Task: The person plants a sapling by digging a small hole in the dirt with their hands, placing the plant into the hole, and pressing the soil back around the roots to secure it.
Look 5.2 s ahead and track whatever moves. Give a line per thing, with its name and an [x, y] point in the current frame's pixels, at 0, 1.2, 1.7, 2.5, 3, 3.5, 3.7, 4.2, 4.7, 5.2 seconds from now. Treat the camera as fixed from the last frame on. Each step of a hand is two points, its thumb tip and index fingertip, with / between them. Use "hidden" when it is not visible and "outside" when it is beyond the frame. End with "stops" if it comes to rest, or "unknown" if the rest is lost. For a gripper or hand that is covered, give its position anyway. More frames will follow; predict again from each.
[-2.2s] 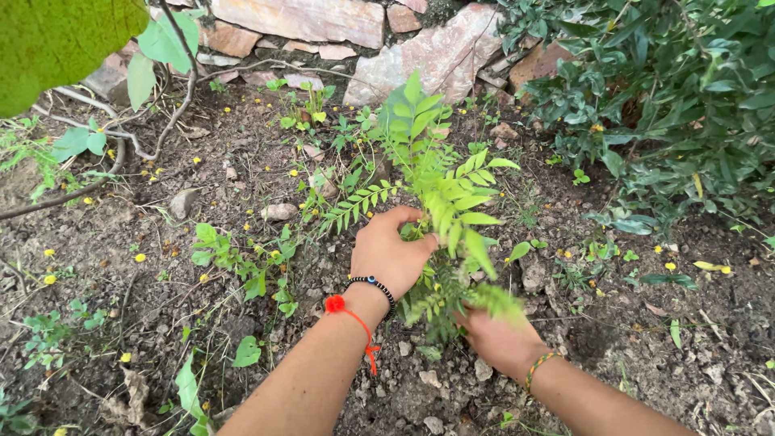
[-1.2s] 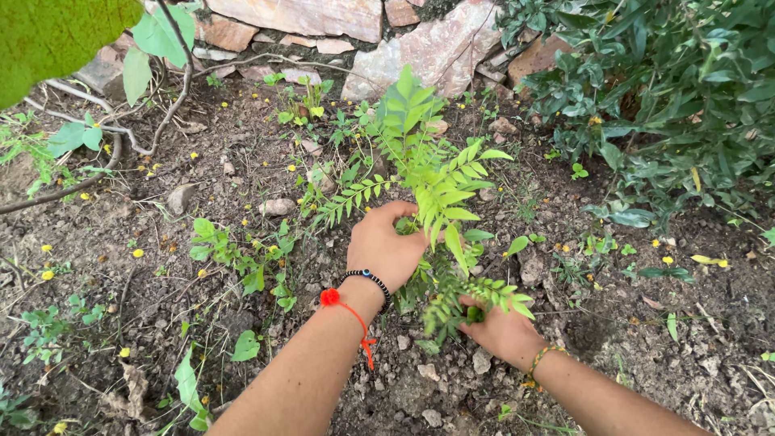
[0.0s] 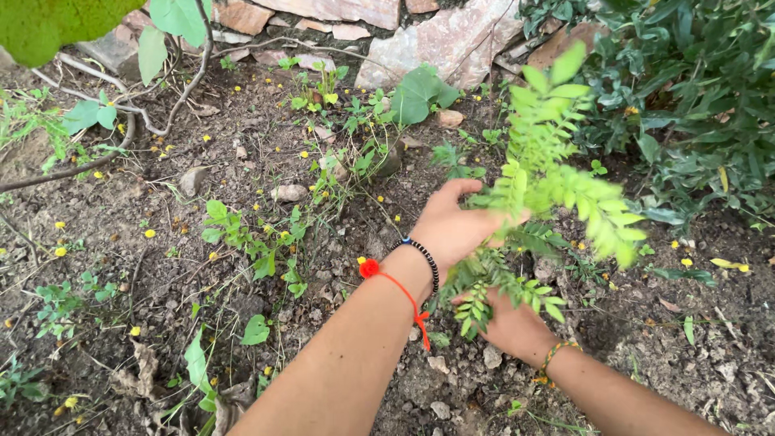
light green leafy sapling: [530, 188] [502, 183] [503, 180] [503, 179] [504, 180] [500, 178] [502, 180] [502, 180] [492, 175] [477, 172]
left hand: [521, 215]/[488, 192] [475, 162]/[479, 179] [475, 164]/[479, 179] [470, 167]/[477, 178] [469, 168]/[475, 169] [466, 168]/[473, 173] [466, 167]/[474, 169] [468, 169]/[477, 176] [466, 164]/[466, 178] [449, 155]/[452, 171]
right hand: [473, 322]/[471, 293] [457, 329]/[480, 296] [464, 327]/[480, 310] [469, 318]/[479, 310] [464, 322]/[479, 308] [464, 323]/[480, 312] [462, 319]/[475, 304] [471, 329]/[485, 304] [469, 322]/[484, 302] [465, 321]/[471, 312]

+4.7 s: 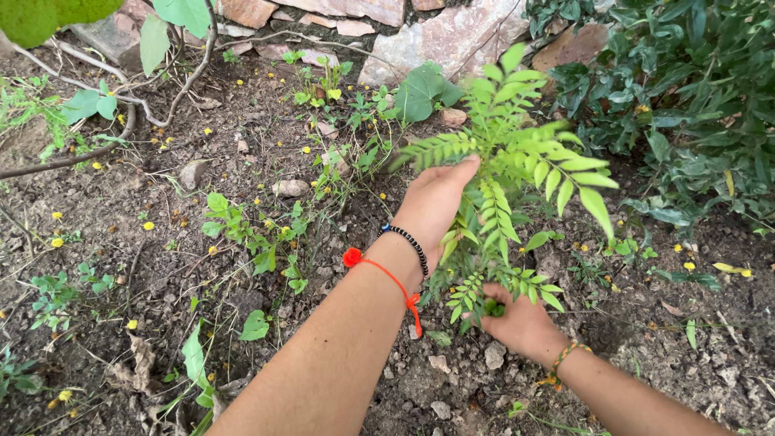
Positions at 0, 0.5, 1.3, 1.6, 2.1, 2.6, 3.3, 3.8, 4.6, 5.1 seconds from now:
light green leafy sapling: [499, 172] [483, 169] [500, 172] [502, 170] [503, 171] [519, 188] [540, 207] [544, 197] [541, 213] [468, 233]
small weed with long pale root: [492, 308] [485, 311] hidden hidden hidden [455, 363] [508, 326] [525, 332] [562, 242] [643, 186]
left hand: [474, 160]/[472, 175] [456, 151]/[457, 167] [467, 155]/[473, 170] [469, 157]/[471, 171] [469, 156]/[471, 171] [470, 166]/[478, 173] [474, 177]/[473, 202] [470, 181]/[463, 203] [487, 254]/[485, 213] [441, 245]/[450, 225]
right hand: [471, 321]/[486, 301] [467, 320]/[473, 311] [475, 319]/[478, 310] [475, 319]/[480, 309] [468, 308]/[475, 301] [416, 381]/[426, 387] [488, 373]/[470, 361] [510, 411]/[496, 394] [562, 265]/[548, 266] [641, 205]/[614, 205]

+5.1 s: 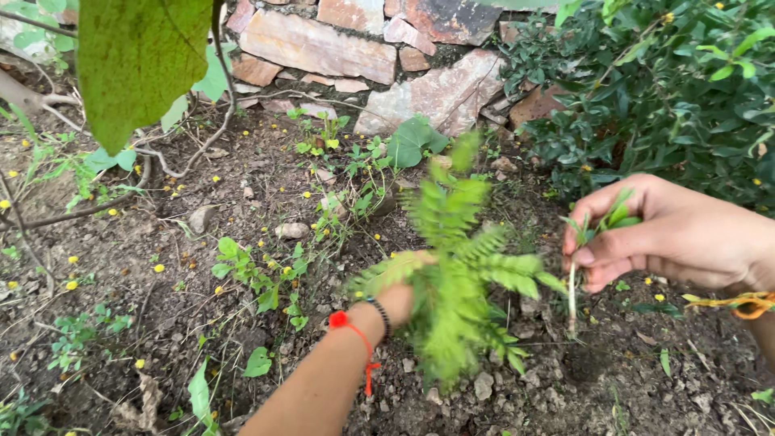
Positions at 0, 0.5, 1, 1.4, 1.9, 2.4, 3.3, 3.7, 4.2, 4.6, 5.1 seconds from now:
light green leafy sapling: [454, 272] [416, 239] [472, 256] [482, 256] [474, 253] [407, 244] [418, 243] [413, 245] [417, 242] [413, 235] [401, 232]
small weed with long pale root: [584, 240] [528, 364] outside outside hidden hidden hidden hidden hidden hidden hidden
small broad-leaved weed sprig: [522, 270] [522, 270] [522, 270] [522, 270] [522, 270] [522, 270] [522, 270] [522, 270] [522, 270] [501, 265] [502, 296]
left hand: [430, 284]/[438, 265] [405, 271]/[406, 248] [480, 257]/[473, 252] [481, 250]/[466, 240] [467, 253]/[455, 234] [429, 257]/[437, 273] [429, 255]/[435, 262] [423, 256]/[431, 262] [425, 254]/[438, 258] [423, 247]/[438, 254] [419, 245]/[418, 262]
right hand: [583, 256]/[564, 255] [529, 394]/[510, 391] outside outside outside [528, 404]/[492, 370] [476, 292]/[465, 268] [472, 290]/[472, 282] [476, 283]/[474, 275] [489, 268]/[487, 261] [495, 304]/[491, 296]

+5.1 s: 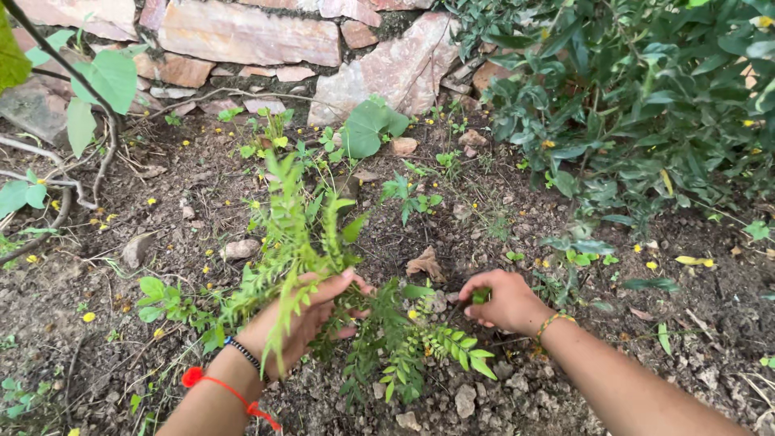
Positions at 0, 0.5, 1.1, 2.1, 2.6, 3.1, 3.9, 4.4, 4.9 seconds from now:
light green leafy sapling: [317, 266] [317, 266] [328, 261] [361, 247] [361, 252] [379, 252] [428, 259] stops
small broad-leaved weed sprig: [481, 296] [471, 333] [522, 257] hidden hidden [493, 315] hidden hidden hidden
left hand: [352, 273]/[360, 289] [343, 279]/[362, 291] [356, 278]/[363, 274] [370, 273]/[391, 272] [365, 272]/[387, 270] [378, 269]/[395, 268] [333, 306]/[337, 290] [363, 333]/[364, 320] [371, 359]/[385, 345]
right hand: [470, 310]/[465, 301] [469, 355]/[472, 346] [497, 262]/[498, 257] [473, 291]/[491, 293] [482, 294]/[491, 295] [473, 286]/[475, 295] outside outside [413, 384]/[395, 367]

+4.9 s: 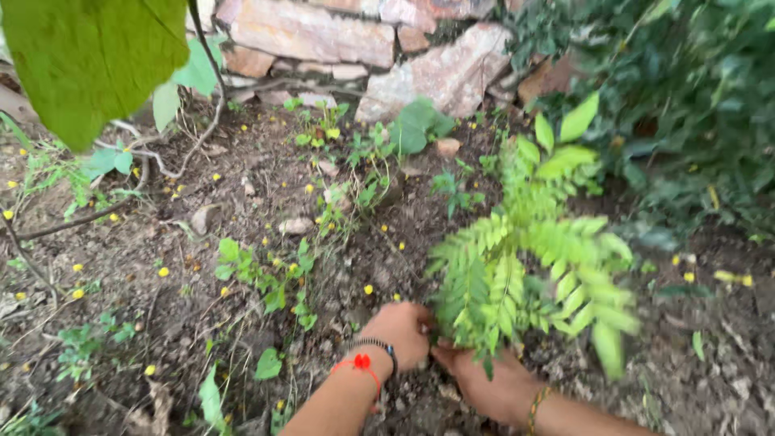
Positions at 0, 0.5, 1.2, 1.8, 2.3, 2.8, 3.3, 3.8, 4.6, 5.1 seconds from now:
left hand: [421, 339]/[431, 329] [406, 334]/[419, 324] [457, 389]/[454, 354] [445, 344]/[433, 328] [451, 298]/[453, 273] [465, 296]/[457, 280] [460, 307]/[453, 284] [451, 276]/[460, 271] [458, 296]/[460, 280] [456, 299]/[456, 292]
right hand: [456, 366]/[438, 350] [460, 433]/[448, 425] [483, 373]/[480, 347] [516, 346]/[511, 323] [512, 342]/[507, 324] [518, 332]/[504, 322] [494, 338]/[485, 307] [517, 330]/[516, 319] [508, 331]/[494, 306] [497, 327]/[489, 321]

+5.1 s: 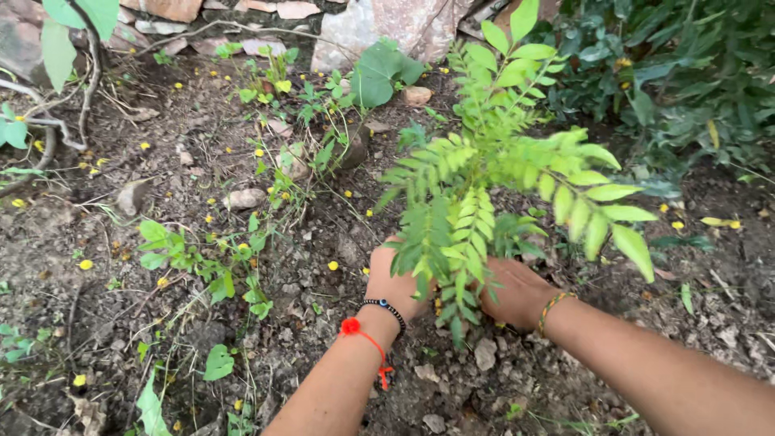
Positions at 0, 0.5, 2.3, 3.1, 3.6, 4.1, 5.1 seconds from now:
left hand: [434, 266]/[434, 257] [433, 245]/[436, 228] [432, 278]/[430, 261] outside/[527, 435] outside [418, 257]/[415, 234] [423, 246]/[431, 216]
right hand: [482, 291]/[474, 285] [510, 295]/[483, 280] [520, 329]/[518, 315] outside outside [500, 244]/[495, 232] [479, 239]/[464, 240]

